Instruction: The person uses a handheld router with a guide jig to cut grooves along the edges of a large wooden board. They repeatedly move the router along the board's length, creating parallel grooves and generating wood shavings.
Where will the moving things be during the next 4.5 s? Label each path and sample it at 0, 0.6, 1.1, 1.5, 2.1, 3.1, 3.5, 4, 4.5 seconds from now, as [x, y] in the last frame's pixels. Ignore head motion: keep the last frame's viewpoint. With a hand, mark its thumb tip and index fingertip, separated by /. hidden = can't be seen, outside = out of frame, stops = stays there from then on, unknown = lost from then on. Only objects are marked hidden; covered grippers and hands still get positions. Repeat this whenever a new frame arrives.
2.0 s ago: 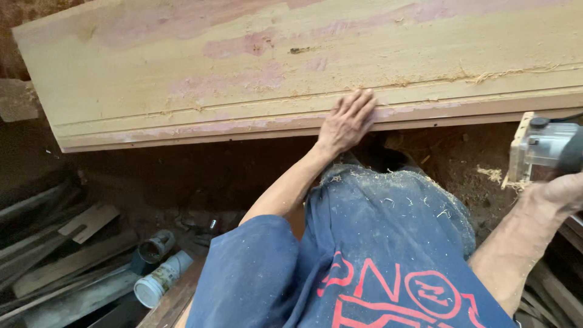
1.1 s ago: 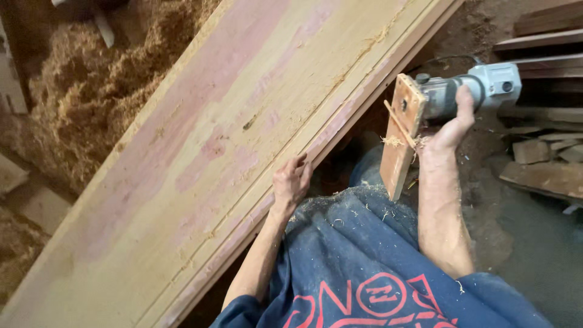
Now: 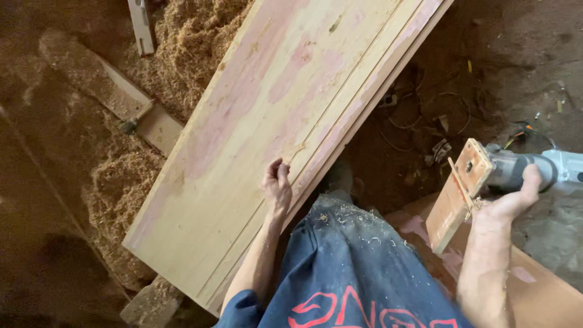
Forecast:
gray trim router with white guide jig: [510, 173] [351, 227] [271, 252] [251, 307] [202, 290] [179, 324] [180, 321] [182, 318] [185, 314]
left hand: [283, 164]/[283, 161] [287, 196]/[290, 178] [274, 271]/[275, 236] outside/[256, 300] [199, 317]/[204, 289] outside/[180, 318] [177, 324]/[184, 306] [179, 320]/[187, 304] [183, 316]/[187, 301]
right hand: [536, 171]/[511, 156] [338, 229]/[348, 219] [253, 258]/[271, 250] [238, 311]/[257, 296] outside/[243, 308] outside/[223, 316] outside/[225, 313] [203, 321]/[217, 304] [205, 304]/[214, 294]

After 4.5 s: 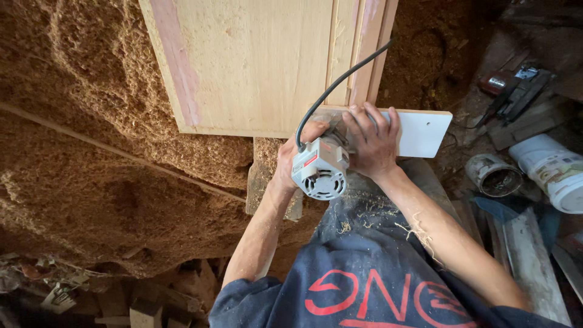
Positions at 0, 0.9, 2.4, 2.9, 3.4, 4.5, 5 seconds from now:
gray trim router with white guide jig: [325, 158] [329, 133] [341, 108] [337, 100] [334, 101] [327, 100] [321, 98]
left hand: [328, 155]/[322, 130] [328, 139]/[322, 114] [342, 129]/[331, 85] [337, 120]/[327, 82] [331, 121]/[325, 81] [339, 118]/[324, 73] [336, 122]/[313, 76]
right hand: [338, 143]/[347, 115] [494, 204]/[512, 192] [434, 146]/[419, 152] [486, 131]/[471, 134] [491, 49]/[470, 61] outside outside

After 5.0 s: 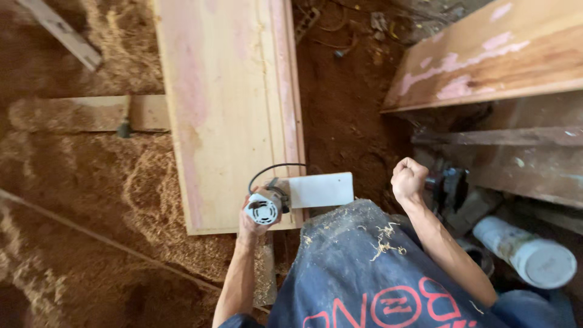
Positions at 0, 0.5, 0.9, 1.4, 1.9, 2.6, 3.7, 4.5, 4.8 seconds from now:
gray trim router with white guide jig: [271, 202] [272, 202] [272, 204] [277, 205] [273, 207] [287, 186] [290, 170] [281, 147] [275, 145]
left hand: [281, 215]/[265, 191] [279, 214]/[268, 191] [276, 210]/[267, 190] [274, 218]/[256, 190] [260, 208]/[251, 201] [269, 175]/[263, 170] [276, 147]/[268, 145] [285, 175]/[258, 136] [292, 166]/[252, 133]
right hand: [403, 172]/[398, 175] [328, 179]/[340, 141] [329, 185]/[322, 168] [274, 226]/[270, 189] [261, 212]/[271, 189] [270, 200]/[283, 169] [278, 194]/[288, 153] [274, 171]/[280, 128] [273, 165]/[273, 125]

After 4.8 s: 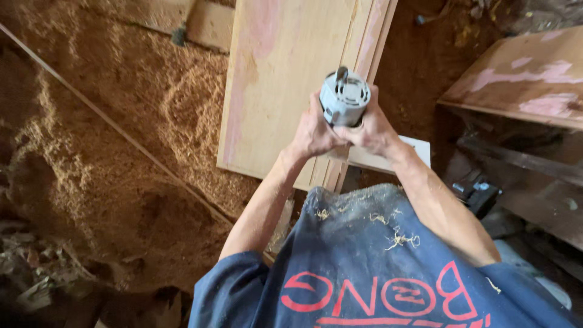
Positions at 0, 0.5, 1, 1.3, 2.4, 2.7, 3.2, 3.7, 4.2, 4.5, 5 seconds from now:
gray trim router with white guide jig: [346, 108] [327, 120] [317, 178] [309, 203] [302, 209] [301, 209] [303, 207] [304, 209] [305, 206] [307, 201] [310, 193]
left hand: [356, 137]/[324, 86] [340, 133]/[313, 97] [329, 189]/[309, 158] [319, 212]/[297, 184] [308, 216]/[291, 191] [297, 207]/[290, 189] [300, 205]/[295, 188] [294, 200]/[299, 190] [301, 204]/[295, 186] [307, 199]/[300, 182] [300, 189]/[295, 176]
right hand: [336, 130]/[354, 84] [347, 147]/[348, 99] [354, 213]/[361, 172] [349, 212]/[354, 187] [346, 210]/[348, 187] [345, 212]/[347, 187] [340, 214]/[346, 189] [342, 215]/[342, 189] [322, 213]/[329, 186] [324, 206]/[329, 180] [330, 200]/[346, 175]

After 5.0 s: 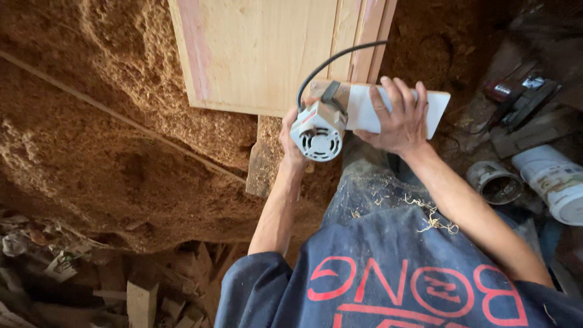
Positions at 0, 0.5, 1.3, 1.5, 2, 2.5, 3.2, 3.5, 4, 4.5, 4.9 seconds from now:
gray trim router with white guide jig: [324, 125] [329, 119] [330, 106] [331, 100] [335, 82] [341, 53] [341, 25] outside outside outside outside
left hand: [309, 121]/[300, 104] [331, 117]/[324, 97] [342, 115]/[326, 81] [346, 112]/[328, 77] [345, 94]/[331, 52] [345, 70]/[334, 27] [348, 39]/outside [356, 11]/outside outside outside outside
right hand: [354, 130]/[375, 89] [356, 126]/[374, 80] [360, 115]/[377, 70] [361, 113]/[377, 63] [363, 99]/[381, 43] [368, 74]/[391, 14] [372, 54]/outside [376, 33]/outside [384, 10]/outside outside outside

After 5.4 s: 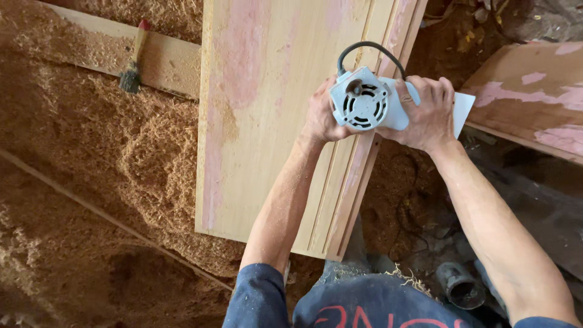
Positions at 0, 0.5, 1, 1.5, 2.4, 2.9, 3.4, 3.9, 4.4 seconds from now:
gray trim router with white guide jig: [363, 101] [362, 90] [354, 84] [362, 66] outside outside outside outside outside
left hand: [370, 121]/[359, 77] [372, 105]/[362, 60] [387, 91]/[363, 52] [391, 74]/[373, 33] outside outside outside outside outside
right hand: [375, 130]/[399, 83] [379, 123]/[405, 67] [377, 120]/[405, 61] [382, 106]/[409, 44] [409, 23]/outside outside outside outside outside

